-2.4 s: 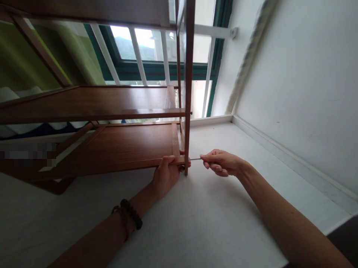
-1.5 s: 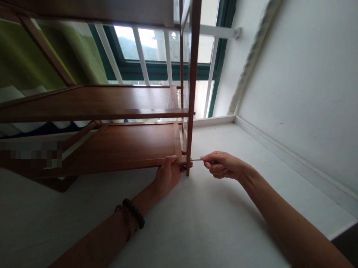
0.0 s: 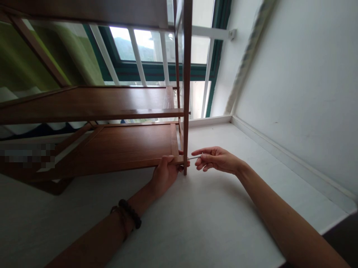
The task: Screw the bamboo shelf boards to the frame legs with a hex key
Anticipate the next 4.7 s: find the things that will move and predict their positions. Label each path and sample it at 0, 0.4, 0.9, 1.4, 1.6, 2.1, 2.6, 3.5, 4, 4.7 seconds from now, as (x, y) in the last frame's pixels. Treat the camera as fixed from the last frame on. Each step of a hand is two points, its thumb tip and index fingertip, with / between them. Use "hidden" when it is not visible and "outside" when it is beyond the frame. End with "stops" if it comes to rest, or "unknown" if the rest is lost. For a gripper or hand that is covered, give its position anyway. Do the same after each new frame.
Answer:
right hand: (203, 157)/(193, 156) (200, 154)/(207, 170) (201, 155)/(198, 155) (205, 160)/(196, 155) (204, 160)/(196, 155) (207, 166)/(196, 158) (201, 149)/(194, 153) (200, 155)/(201, 169) (199, 157)/(197, 162) (202, 154)/(194, 162)

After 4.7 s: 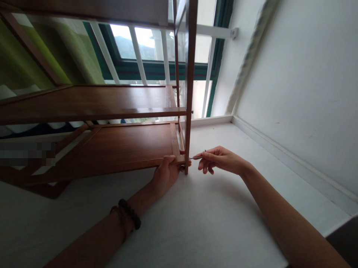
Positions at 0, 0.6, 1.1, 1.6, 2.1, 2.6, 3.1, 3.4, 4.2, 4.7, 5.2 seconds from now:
left hand: (177, 157)/(187, 157) (176, 157)/(187, 157) (175, 157)/(185, 156) (175, 157)/(186, 156) (175, 156)/(186, 157) (176, 157)/(194, 162) (177, 157)/(190, 161) stops
right hand: (204, 154)/(195, 162) (202, 155)/(202, 153) (198, 154)/(206, 164) (207, 155)/(199, 156) (205, 153)/(199, 158) (204, 156)/(199, 160) (206, 158)/(198, 150) (204, 158)/(202, 161) (202, 157)/(200, 160) (198, 156)/(207, 167) (209, 160)/(201, 158)

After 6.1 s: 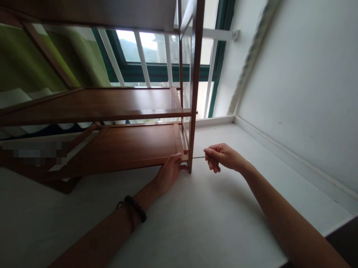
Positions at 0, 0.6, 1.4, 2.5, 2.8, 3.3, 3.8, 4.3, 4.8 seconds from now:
metal hex key: (200, 157) (205, 146) (121, 195) (119, 194) (123, 190) (121, 189) (122, 190) (118, 195) (151, 189)
small metal screw: hidden hidden hidden hidden hidden hidden (31, 176) (39, 201) (139, 185)
left hand: (179, 154)/(189, 154) (163, 161)/(170, 165) (36, 189)/(35, 180) (79, 163)/(86, 162) (42, 171)/(50, 168) (24, 180)/(25, 181) (35, 174)/(41, 174) (31, 206)/(36, 204) (136, 184)/(138, 183)
right hand: (204, 150)/(208, 161) (211, 144)/(210, 153) (134, 187)/(140, 188) (129, 190)/(133, 181) (129, 189)/(132, 182) (128, 187)/(130, 186) (129, 186)/(130, 187) (128, 190)/(128, 192) (155, 190)/(153, 181)

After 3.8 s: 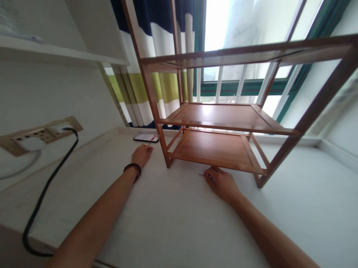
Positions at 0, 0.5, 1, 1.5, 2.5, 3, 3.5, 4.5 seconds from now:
metal hex key: (205, 176) (203, 178) (229, 184) (231, 184) (236, 186) (236, 186) (236, 186) hidden
small metal screw: (150, 148) (162, 164) (217, 177) (219, 174) (259, 159) (255, 160) (263, 149) (245, 140)
left hand: (152, 148)/(152, 149) (161, 166)/(159, 165) (216, 175)/(215, 175) (217, 173)/(216, 172) (193, 154)/(189, 156) (200, 165)/(195, 171) (239, 137)/(237, 135) (249, 141)/(242, 140)
right hand: (207, 175)/(205, 176) (208, 177)/(205, 179) (230, 186)/(226, 178) (225, 178)/(221, 177) (264, 162)/(258, 159) (257, 159)/(255, 162) (265, 149)/(260, 149) (250, 138)/(248, 138)

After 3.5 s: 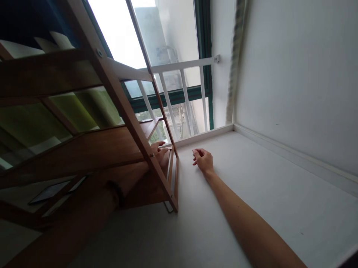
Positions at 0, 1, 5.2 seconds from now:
small metal screw: (194, 151) (180, 147) hidden
left hand: (168, 149)/(169, 147) (178, 149)/(177, 149) unknown
right hand: (194, 151)/(193, 152) (181, 145)/(181, 146) (179, 146)/(179, 149)

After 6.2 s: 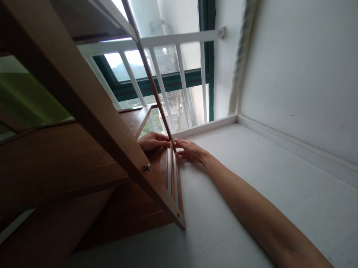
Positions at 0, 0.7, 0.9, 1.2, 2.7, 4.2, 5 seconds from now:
metal hex key: hidden hidden (162, 220) (162, 220) (205, 177) (180, 140) (180, 140)
right hand: (175, 139)/(173, 145) (181, 140)/(182, 147) (185, 156)/(189, 162) (199, 218)/(201, 225) (209, 181)/(205, 175) (185, 139)/(185, 140) (184, 138)/(184, 139)

